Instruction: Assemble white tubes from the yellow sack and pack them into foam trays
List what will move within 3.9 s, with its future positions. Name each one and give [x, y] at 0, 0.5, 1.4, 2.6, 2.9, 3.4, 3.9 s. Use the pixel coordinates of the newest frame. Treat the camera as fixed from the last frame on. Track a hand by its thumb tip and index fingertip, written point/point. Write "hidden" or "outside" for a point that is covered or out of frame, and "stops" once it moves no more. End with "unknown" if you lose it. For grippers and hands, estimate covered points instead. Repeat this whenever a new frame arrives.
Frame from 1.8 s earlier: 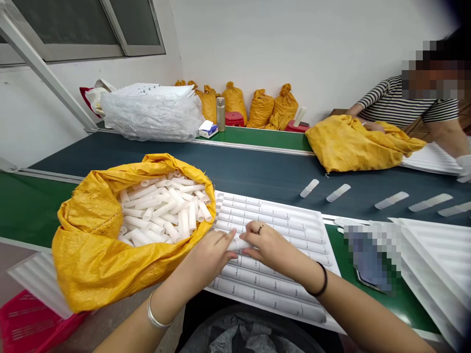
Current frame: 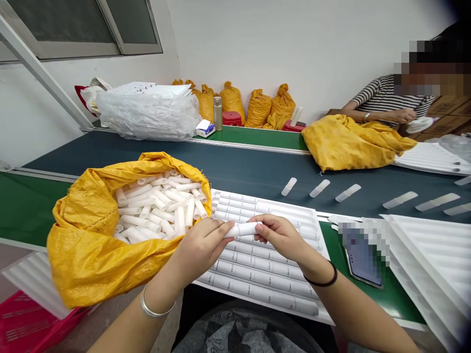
white labelled tube sleeve: [246, 229] [235, 229] [276, 186] [304, 192] stops
white labelled tube sleeve: hidden hidden hidden [242, 225] [237, 227] [246, 196] [273, 183]
white plastic inner tube: hidden hidden [178, 202] [218, 231] [219, 232] hidden hidden
left hand: [228, 239]/[236, 225] [226, 242]/[231, 226] [177, 207]/[182, 199] [228, 236]/[230, 228] [228, 238]/[231, 225] [203, 227]/[206, 218] [192, 213]/[190, 204]
right hand: [254, 225]/[247, 226] [246, 243]/[242, 221] [271, 197]/[274, 199] [251, 227]/[244, 217] [245, 227]/[239, 219] [253, 203]/[254, 199] [262, 194]/[264, 194]

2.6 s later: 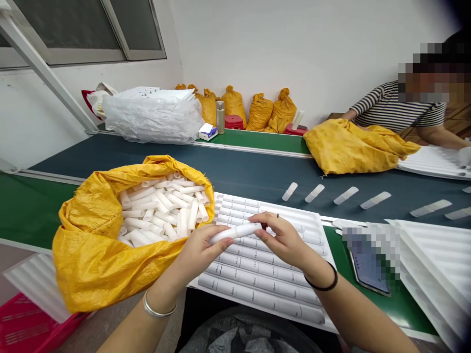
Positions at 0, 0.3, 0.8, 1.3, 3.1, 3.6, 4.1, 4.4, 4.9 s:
white labelled tube sleeve: [247, 229] [241, 231] [250, 200] [276, 187] [292, 191] stops
white labelled tube sleeve: hidden hidden hidden hidden hidden [261, 204] [237, 224] [235, 227] [235, 231]
white plastic inner tube: hidden hidden hidden hidden hidden [197, 220] [203, 221] [209, 231] [213, 237]
left hand: [232, 240]/[234, 232] [233, 242]/[235, 229] [207, 231]/[209, 222] [196, 217]/[194, 207] [160, 238]/[175, 230] [196, 223]/[198, 212] [204, 221]/[195, 207] [218, 236]/[215, 226] [222, 243]/[226, 231]
right hand: [256, 231]/[249, 221] [250, 231]/[244, 222] [256, 206]/[257, 202] [265, 197]/[267, 198] [268, 193]/[271, 193] [260, 205]/[259, 204] [244, 226]/[238, 218] [252, 232]/[238, 220] [248, 230]/[239, 221]

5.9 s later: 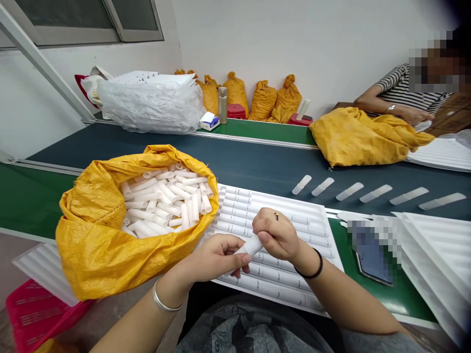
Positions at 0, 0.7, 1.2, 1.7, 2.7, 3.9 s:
white labelled tube sleeve: [252, 246] [247, 234] [243, 224] [236, 213] [301, 182] [357, 184]
left hand: [253, 258]/[249, 269] [249, 238]/[247, 248] [240, 231]/[239, 223] [234, 222]/[232, 218] [176, 231]/[184, 230] [240, 235]/[239, 224]
right hand: [260, 235]/[255, 239] [249, 208]/[257, 222] [248, 201]/[253, 214] [242, 202]/[238, 203] [294, 188]/[298, 186] [285, 234]/[281, 221]

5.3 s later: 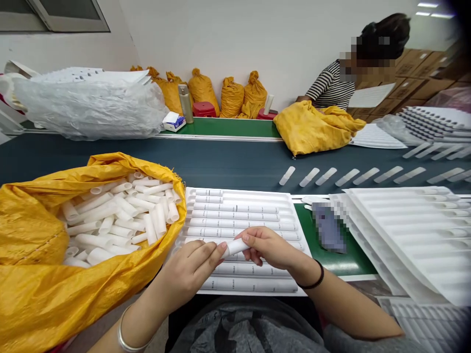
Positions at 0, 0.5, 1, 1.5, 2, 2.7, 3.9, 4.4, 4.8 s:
white labelled tube sleeve: [237, 246] [243, 253] [264, 176] [305, 183] stops
white labelled tube sleeve: hidden hidden hidden hidden [233, 225] hidden hidden [284, 183] [284, 183]
white plastic inner tube: hidden hidden hidden hidden [142, 239] [202, 240] hidden hidden hidden
white plastic inner tube: hidden hidden hidden hidden hidden hidden [147, 227] [183, 224] [202, 228]
left hand: [214, 261]/[228, 245] [225, 266]/[231, 238] [157, 232]/[157, 221] unknown
right hand: [242, 236]/[235, 245] [246, 263]/[234, 246] [253, 188]/[253, 183] [275, 195]/[273, 195] [264, 214]/[261, 207] [238, 238]/[228, 226] unknown

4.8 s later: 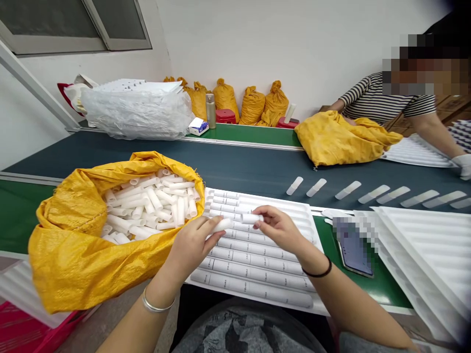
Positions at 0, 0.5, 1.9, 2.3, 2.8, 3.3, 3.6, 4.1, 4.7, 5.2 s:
white labelled tube sleeve: [252, 219] hidden [281, 184] [328, 190] stops
white labelled tube sleeve: hidden hidden hidden [254, 211] [241, 226] [237, 226] [238, 233] [273, 180] [301, 184] [301, 184]
white plastic inner tube: hidden hidden hidden [207, 219] [213, 228] [223, 231] hidden hidden hidden hidden
left hand: [221, 232]/[221, 218] [224, 239]/[227, 224] [184, 222]/[180, 219] [208, 224]/[209, 214] [219, 232]/[211, 224] [222, 238]/[229, 223] [226, 246]/[234, 227] unknown
right hand: [257, 220]/[255, 213] [251, 229]/[244, 220] [279, 190]/[284, 193] [264, 214]/[259, 208] [251, 231]/[243, 220] [248, 227]/[241, 221] [248, 234]/[240, 230] [270, 187]/[272, 185] [278, 190]/[286, 185] [248, 210]/[244, 206]

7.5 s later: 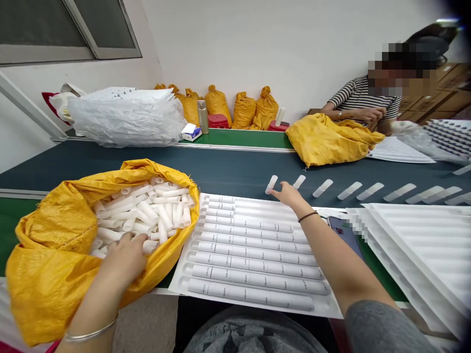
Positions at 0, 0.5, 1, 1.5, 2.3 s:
white labelled tube sleeve: hidden [286, 225] [245, 239] [236, 248] [231, 242]
white plastic inner tube: hidden [145, 232] [222, 240] [218, 253] hidden
left hand: [139, 254]/[148, 239] [146, 236]/[148, 229] [219, 250]/[226, 231] [225, 263]/[226, 233] [225, 261]/[225, 237]
right hand: [271, 191]/[279, 187] [291, 228]/[290, 225] [251, 244]/[244, 232] [252, 252]/[239, 242] [240, 240]/[238, 233]

